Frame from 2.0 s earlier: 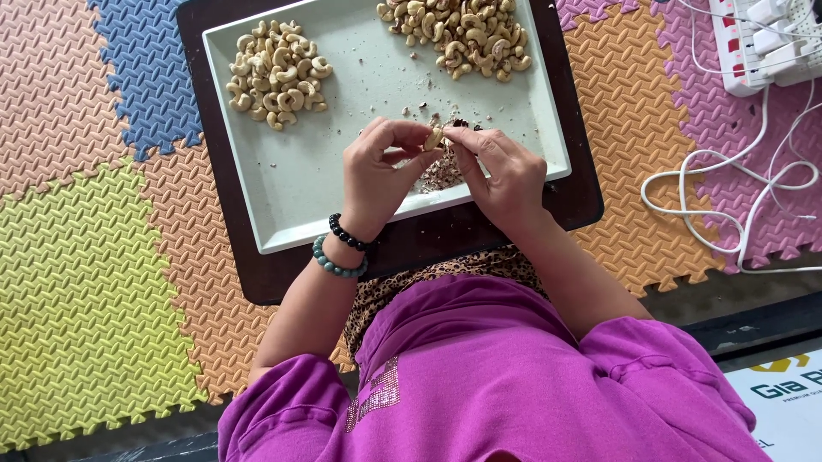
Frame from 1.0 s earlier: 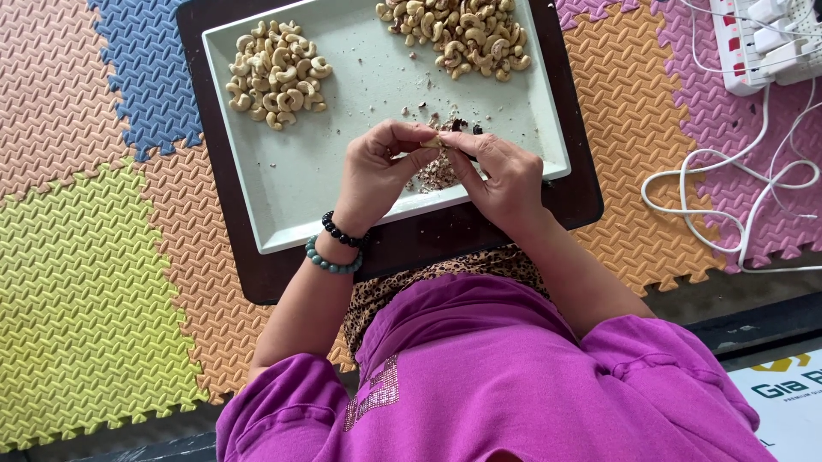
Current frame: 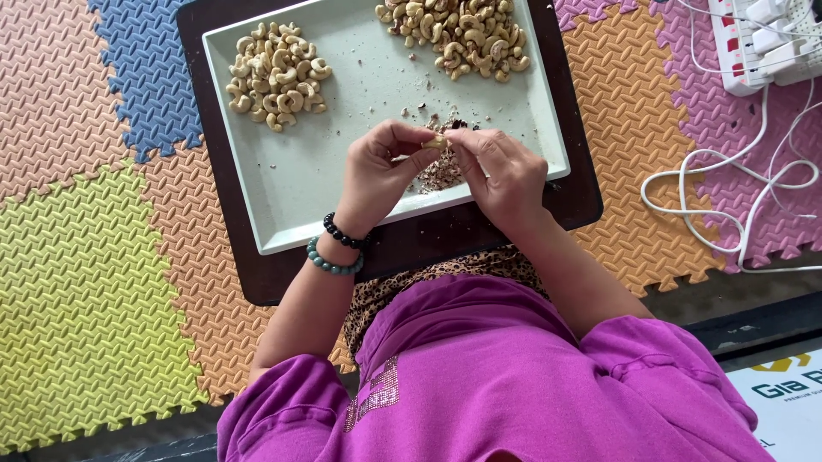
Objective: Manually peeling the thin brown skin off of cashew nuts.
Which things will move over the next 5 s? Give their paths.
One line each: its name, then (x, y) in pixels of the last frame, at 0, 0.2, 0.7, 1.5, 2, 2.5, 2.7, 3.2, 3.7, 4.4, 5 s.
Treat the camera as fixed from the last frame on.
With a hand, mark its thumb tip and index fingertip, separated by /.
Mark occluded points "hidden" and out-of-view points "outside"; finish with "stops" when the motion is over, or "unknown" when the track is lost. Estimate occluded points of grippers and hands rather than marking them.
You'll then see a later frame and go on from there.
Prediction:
left hand: (439, 154)/(430, 134) (439, 150)/(428, 129) (445, 145)/(427, 124) (439, 147)/(434, 141) (438, 148)/(430, 145) (438, 149)/(430, 146) (439, 148)/(431, 145) (298, 73)/(290, 77) (388, 35)/(395, 15) (437, 140)/(434, 118) (434, 140)/(430, 120)
right hand: (458, 144)/(450, 137) (448, 149)/(444, 139) (450, 148)/(444, 139) (446, 153)/(440, 142) (446, 151)/(440, 142) (447, 149)/(442, 140) (445, 150)/(441, 139) (451, 146)/(447, 132) (454, 148)/(450, 134) (459, 140)/(454, 117) (452, 143)/(445, 128)

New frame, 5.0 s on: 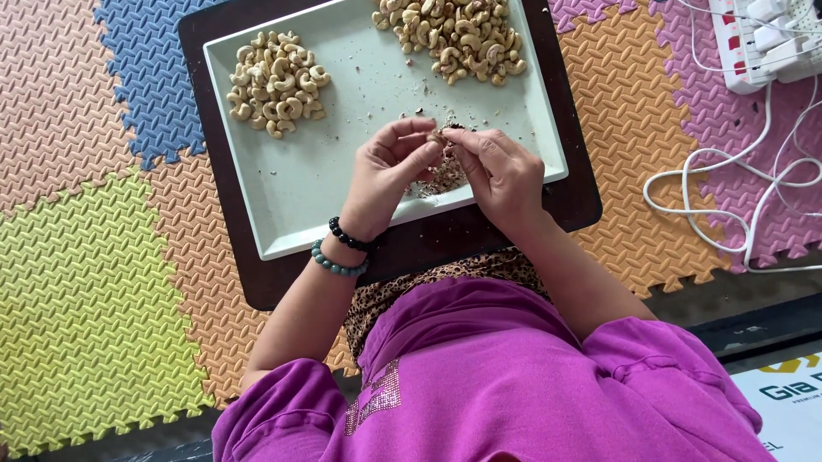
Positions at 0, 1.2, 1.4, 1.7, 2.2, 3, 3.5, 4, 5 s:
right hand: (453, 148)/(445, 133) (452, 148)/(460, 123) (455, 145)/(463, 117) (449, 144)/(441, 131) (447, 148)/(441, 135) (443, 149)/(440, 138) (444, 147)/(442, 129) (448, 150)/(441, 140) (444, 152)/(445, 134)

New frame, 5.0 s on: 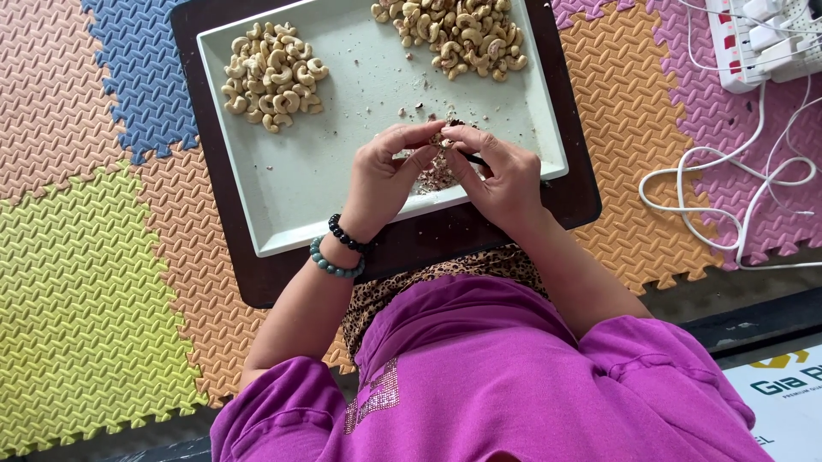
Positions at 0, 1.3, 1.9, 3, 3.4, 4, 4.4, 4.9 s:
left hand: (434, 146)/(438, 122) (430, 146)/(435, 129) (433, 147)/(433, 126) (434, 146)/(437, 135) (436, 148)/(435, 128) (438, 149)/(433, 130) (438, 149)/(433, 127) (420, 135)/(427, 121)
right hand: (442, 148)/(444, 130) (461, 136)/(451, 121) (448, 146)/(443, 129) stops

